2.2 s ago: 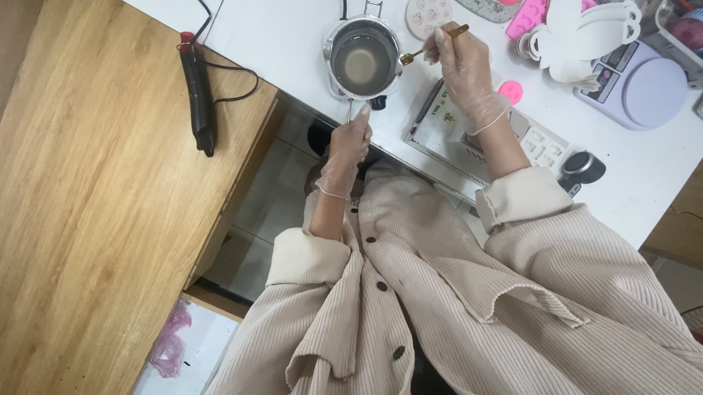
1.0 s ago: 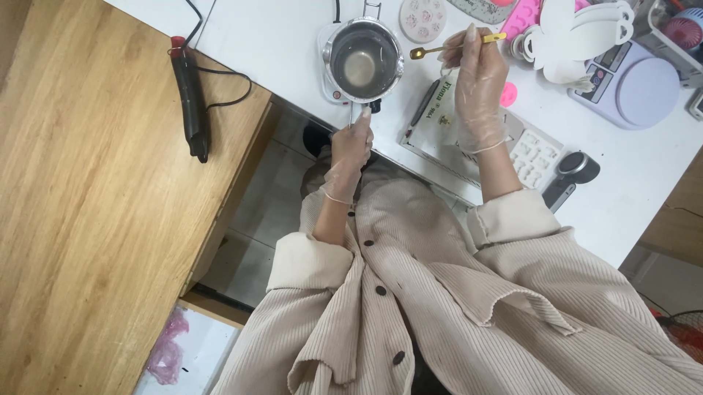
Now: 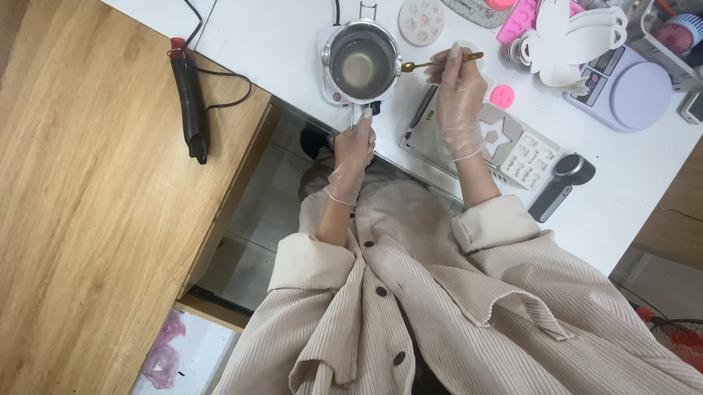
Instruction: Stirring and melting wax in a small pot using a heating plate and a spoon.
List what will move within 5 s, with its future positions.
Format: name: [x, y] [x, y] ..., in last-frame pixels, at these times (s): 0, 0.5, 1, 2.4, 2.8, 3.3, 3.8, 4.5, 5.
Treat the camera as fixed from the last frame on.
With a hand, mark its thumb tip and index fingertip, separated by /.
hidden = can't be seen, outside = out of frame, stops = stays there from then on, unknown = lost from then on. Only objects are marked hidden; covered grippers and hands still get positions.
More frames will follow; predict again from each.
small steel melting pot with wire handle: [361, 63] [362, 63] [360, 63] [356, 66] [363, 64] [359, 67] [364, 83] [367, 79] [370, 81]
small gold spoon: [440, 61] [439, 62] [439, 63] [411, 60] [396, 66] [392, 49] [384, 61] [373, 57] [373, 56]
left hand: [369, 111]/[369, 136] [371, 111]/[372, 137] [369, 110]/[370, 137] [379, 114]/[387, 136] [388, 111]/[397, 130] [385, 112]/[397, 130] [395, 133]/[399, 133] [401, 134]/[399, 123] [407, 140]/[404, 130]
right hand: [456, 47]/[437, 61] [453, 48]/[436, 59] [460, 48]/[440, 60] [417, 58]/[415, 53] [402, 65]/[399, 61] [398, 70]/[395, 57] [383, 78]/[381, 62] [371, 79]/[370, 62] [368, 76]/[366, 62]

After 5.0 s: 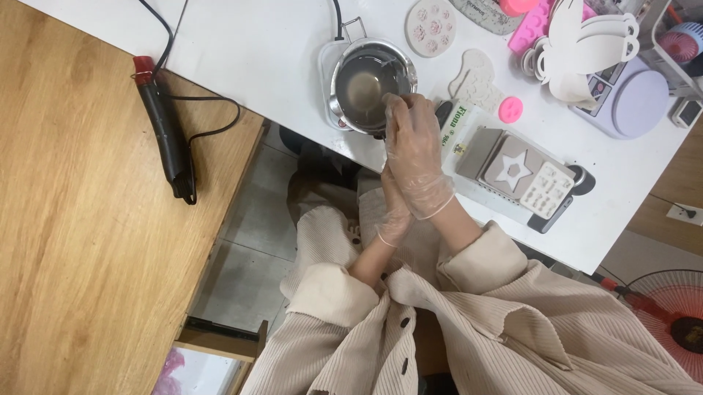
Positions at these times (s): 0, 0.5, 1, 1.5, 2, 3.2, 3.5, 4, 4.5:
small gold spoon: [398, 90] [400, 102] [401, 99] [403, 96] [400, 94] [402, 88] [404, 83] [411, 83] [412, 82]
left hand: [417, 160]/[411, 145] [406, 156]/[408, 146] [412, 160]/[413, 151] [410, 158]/[412, 146] [404, 154]/[410, 144] [400, 143]/[415, 149] stops
right hand: [390, 114]/[389, 97] [401, 126]/[402, 110] [396, 123]/[397, 111] [402, 117]/[402, 104] [400, 116]/[401, 102] [406, 113]/[405, 95] [405, 107]/[403, 92] [413, 105]/[412, 89] [414, 106]/[412, 89]

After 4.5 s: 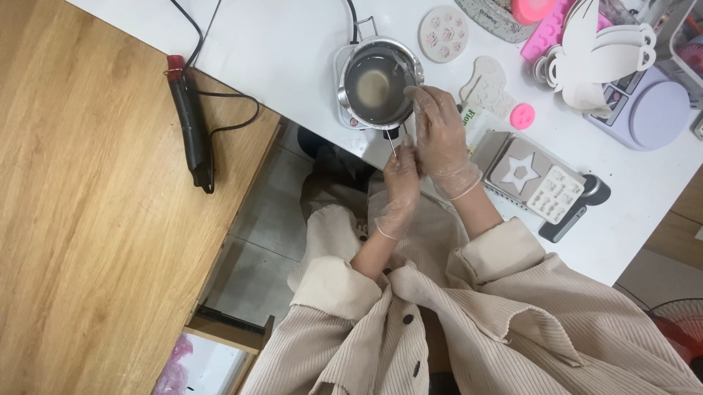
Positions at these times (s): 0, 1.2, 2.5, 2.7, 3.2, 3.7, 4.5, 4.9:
small gold spoon: [413, 83] [422, 95] [408, 100] [407, 103] [404, 110] [406, 111] [404, 108] [428, 95]
left hand: [405, 142]/[418, 152] [404, 143]/[412, 163] [404, 142]/[411, 164] [402, 143]/[409, 162] [403, 140]/[411, 159] [405, 139]/[412, 156] [404, 136]/[412, 154] [394, 142]/[401, 157]
right hand: [415, 106]/[413, 90] [423, 117]/[421, 99] [411, 121]/[408, 104] [410, 127]/[404, 111] [407, 134]/[398, 115] [416, 135]/[406, 116] [410, 122]/[405, 111] [440, 103]/[428, 95]

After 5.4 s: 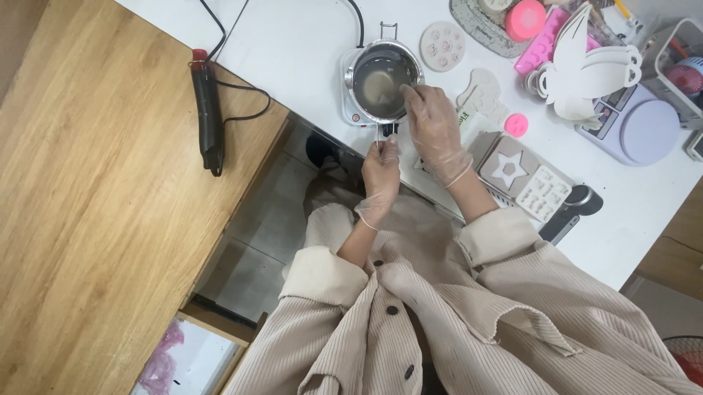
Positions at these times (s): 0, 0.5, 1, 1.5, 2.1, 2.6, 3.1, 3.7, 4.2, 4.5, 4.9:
small gold spoon: [409, 89] [408, 90] [407, 87] [406, 82] [407, 86] [413, 93] [409, 97] [417, 97] [415, 94] [416, 96] [429, 85]
right hand: [410, 105]/[406, 86] [404, 103]/[403, 88] [409, 106]/[407, 85] [408, 109]/[404, 90] [408, 109]/[406, 93] [415, 107]/[415, 92] [414, 113]/[412, 97] [418, 109]/[417, 94] [418, 111]/[415, 92] [417, 113]/[415, 95] [436, 87]/[429, 83]

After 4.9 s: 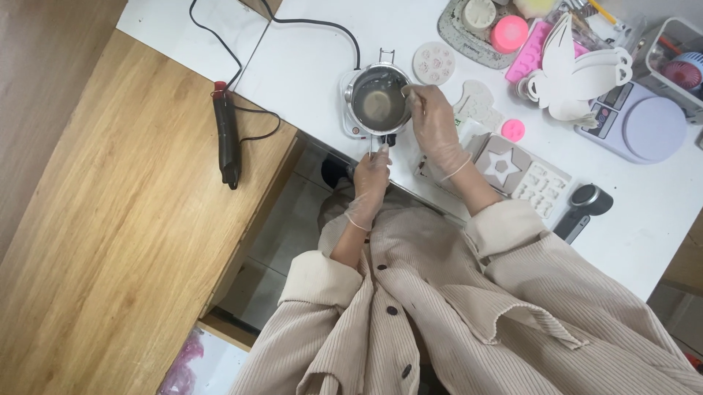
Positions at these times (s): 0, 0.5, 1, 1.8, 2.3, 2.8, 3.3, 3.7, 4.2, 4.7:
small gold spoon: [408, 92] [411, 75] [405, 69] [379, 71] [369, 83] [374, 107] [393, 109] [407, 90] [404, 71] [392, 79]
left hand: [385, 146]/[389, 163] [386, 148]/[388, 168] [387, 147]/[384, 177] [376, 147]/[368, 173] [375, 146]/[364, 171] [373, 144]/[360, 168] [370, 141]/[355, 164] [368, 139]/[348, 164] [366, 142]/[361, 162] [345, 128]/[345, 151]
right hand: [413, 93]/[409, 90] [422, 62]/[416, 69] [413, 50]/[412, 58] [381, 56]/[382, 59] [367, 77]/[371, 77] [375, 112]/[372, 104] [394, 109]/[393, 105] [424, 65]/[418, 74] [416, 60]/[413, 67] [394, 84]/[390, 74]

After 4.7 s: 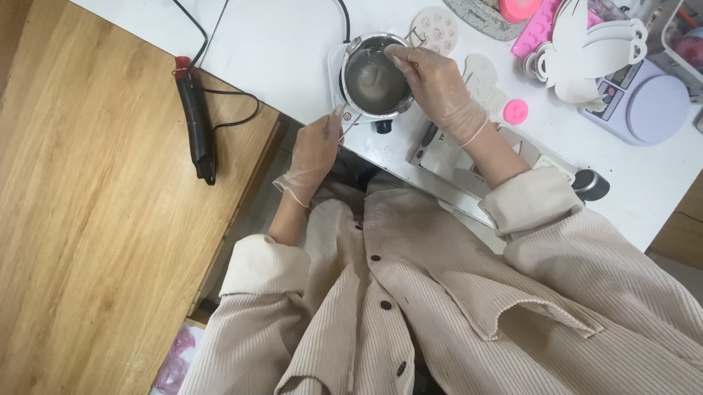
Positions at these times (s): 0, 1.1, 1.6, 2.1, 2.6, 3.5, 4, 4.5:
small gold spoon: [393, 54] [395, 59] [404, 58] [408, 58] [405, 61] [400, 73] [425, 64] [435, 78]
left hand: [339, 111]/[339, 135] [341, 100]/[330, 127] [344, 93]/[326, 123] [339, 76]/[307, 108] [344, 68]/[307, 93] [345, 57]/[307, 65] [334, 77]/[303, 110] [350, 116]/[368, 137]
right hand: [396, 60]/[391, 48] [398, 62]/[391, 53] [407, 58]/[399, 51] [411, 56]/[402, 51] [405, 63]/[397, 56] [400, 77]/[396, 72] [439, 61]/[428, 57] [434, 77]/[428, 70]

